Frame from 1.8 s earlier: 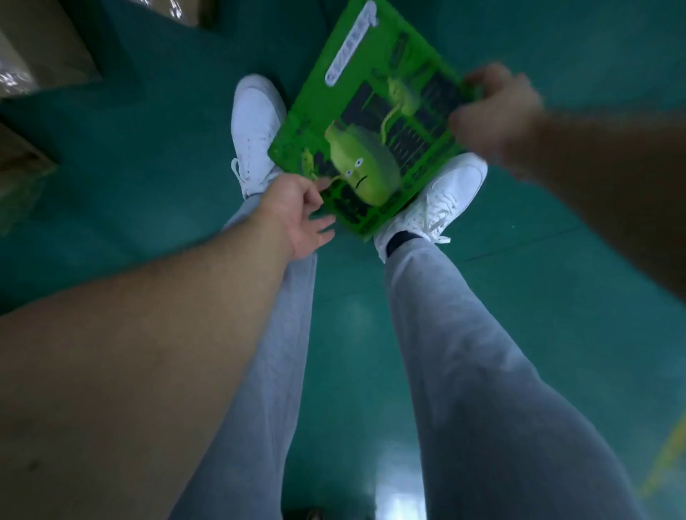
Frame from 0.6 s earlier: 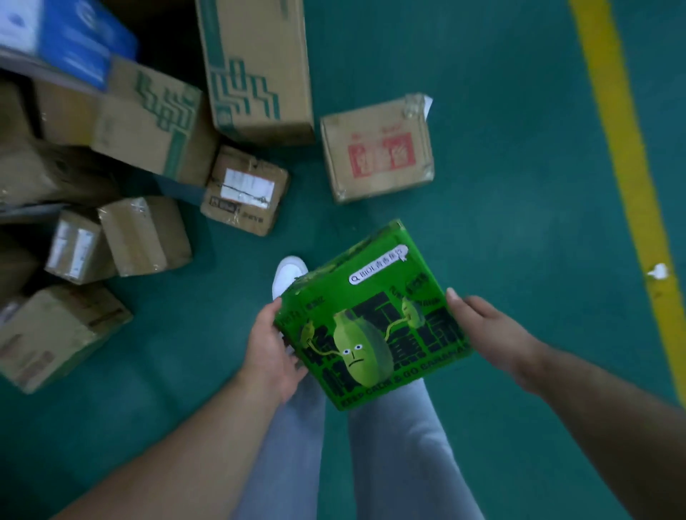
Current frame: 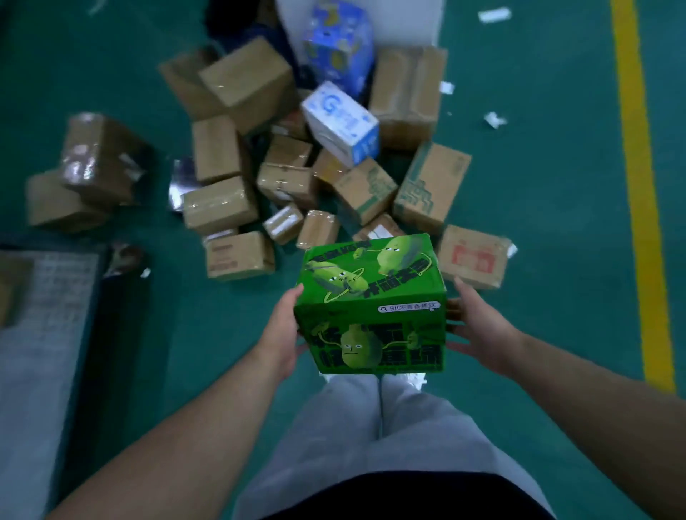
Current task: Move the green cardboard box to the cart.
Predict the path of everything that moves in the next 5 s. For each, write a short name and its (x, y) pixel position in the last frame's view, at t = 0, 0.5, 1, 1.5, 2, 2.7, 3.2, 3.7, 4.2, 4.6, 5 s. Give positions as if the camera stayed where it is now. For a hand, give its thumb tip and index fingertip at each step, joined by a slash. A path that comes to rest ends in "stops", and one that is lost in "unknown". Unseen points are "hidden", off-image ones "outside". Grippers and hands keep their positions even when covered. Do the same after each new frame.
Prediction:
green cartoon-printed box: (371, 303) (179, 392) (35, 460) outside outside outside outside outside outside outside outside
left hand: (306, 288)/(322, 298) outside/(44, 518) outside outside outside outside outside outside outside outside outside
right hand: (451, 283)/(429, 308) (115, 409)/(143, 403) outside outside outside outside outside outside outside outside outside

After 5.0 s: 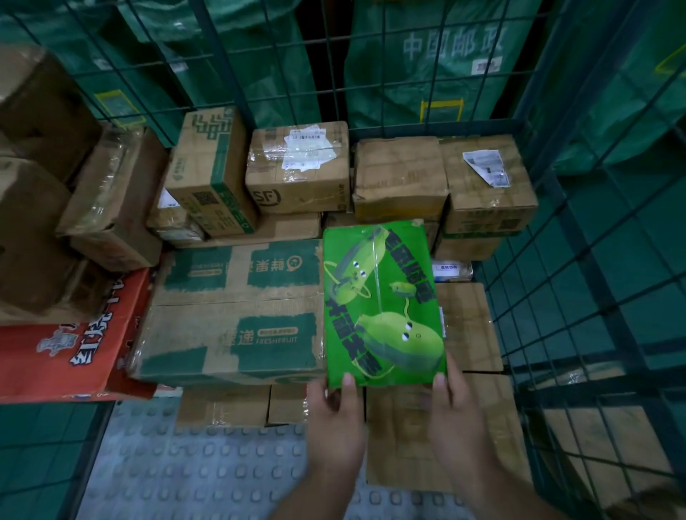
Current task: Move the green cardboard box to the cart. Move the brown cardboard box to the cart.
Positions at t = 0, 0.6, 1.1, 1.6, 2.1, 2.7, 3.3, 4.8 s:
green cartoon-printed box: (383, 303) (378, 290) stops
left hand: (347, 375)/(345, 378) (356, 432)/(360, 454) outside unknown
right hand: (437, 373)/(435, 345) (394, 417)/(389, 427) outside unknown

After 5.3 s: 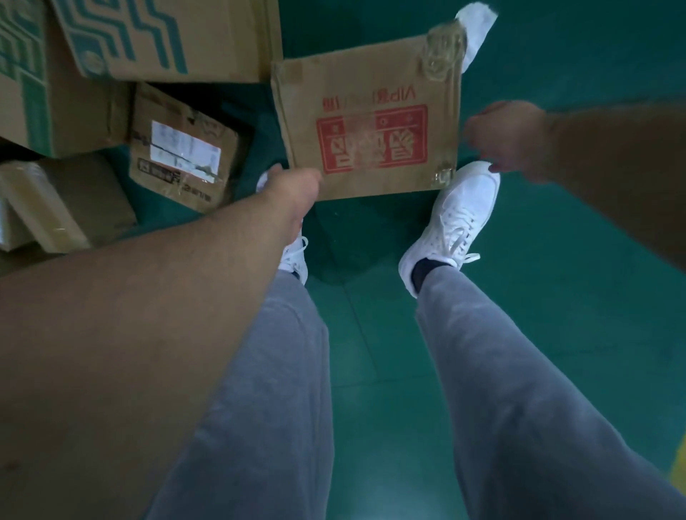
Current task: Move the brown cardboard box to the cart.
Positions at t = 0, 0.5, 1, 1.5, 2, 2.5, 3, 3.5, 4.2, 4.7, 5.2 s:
brown box with red print: (370, 118) (445, 168) hidden hidden hidden outside outside outside outside outside outside
left hand: (319, 182)/(311, 178) (344, 219)/(340, 222) unknown
right hand: (459, 138)/(457, 134) (582, 201)/(594, 187) unknown

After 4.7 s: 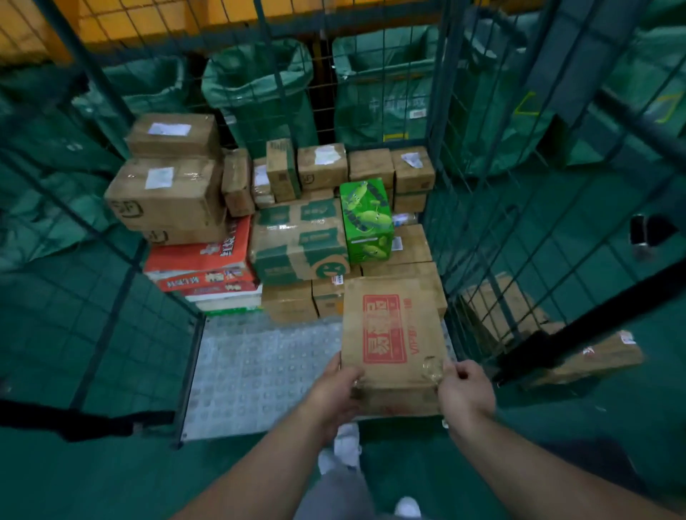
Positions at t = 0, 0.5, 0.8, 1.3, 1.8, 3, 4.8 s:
brown box with red print: (392, 341) (405, 259) (418, 237) (432, 246) (420, 239) (416, 218) (411, 215)
left hand: (366, 369)/(368, 352) (387, 267)/(385, 262) (403, 244)/(404, 248) (417, 266)/(410, 263) (399, 252)/(395, 248) (404, 262)/(408, 260) (401, 278)/(400, 280)
right hand: (451, 360)/(447, 377) (447, 268)/(441, 281) (449, 236)/(448, 244) (467, 253)/(466, 261) (451, 247)/(448, 253) (432, 243)/(438, 231) (419, 295)/(413, 302)

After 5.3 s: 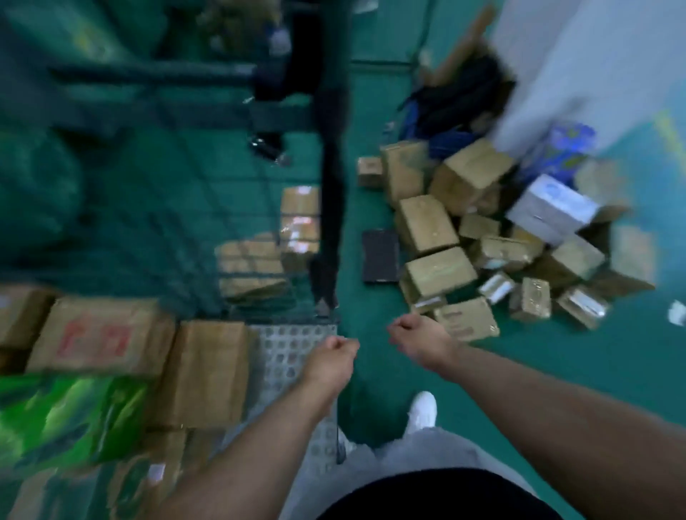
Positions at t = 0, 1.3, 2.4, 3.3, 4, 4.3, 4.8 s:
brown box with green print: (627, 261) (627, 261) (627, 261) (627, 261) (632, 266) (662, 259) outside
left hand: (355, 341)/(357, 353) outside outside outside/(684, 259) (650, 271)/(635, 272) outside/(671, 254) outside
right hand: (391, 329)/(395, 343) outside outside outside (679, 284)/(678, 285) outside outside

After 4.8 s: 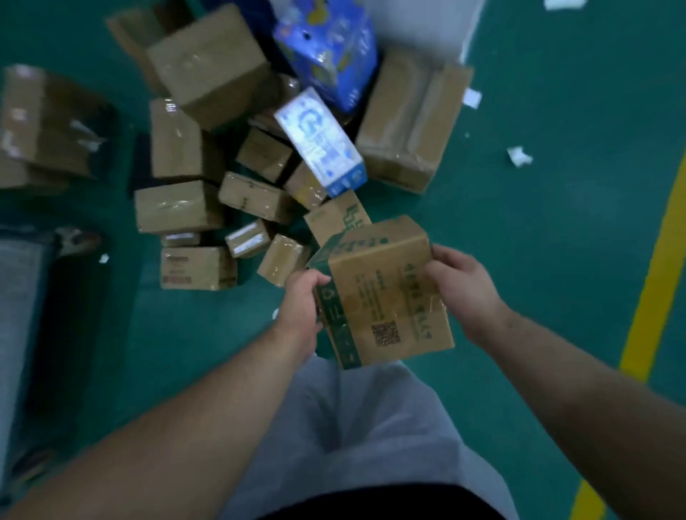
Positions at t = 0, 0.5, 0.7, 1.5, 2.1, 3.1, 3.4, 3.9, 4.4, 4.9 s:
brown box with green print: (383, 292) (160, 327) (41, 424) outside outside outside outside outside outside outside
left hand: (325, 279)/(329, 287) (44, 436)/(85, 415) outside outside outside outside outside outside outside outside
right hand: (429, 269)/(408, 261) outside outside outside outside outside outside outside outside outside

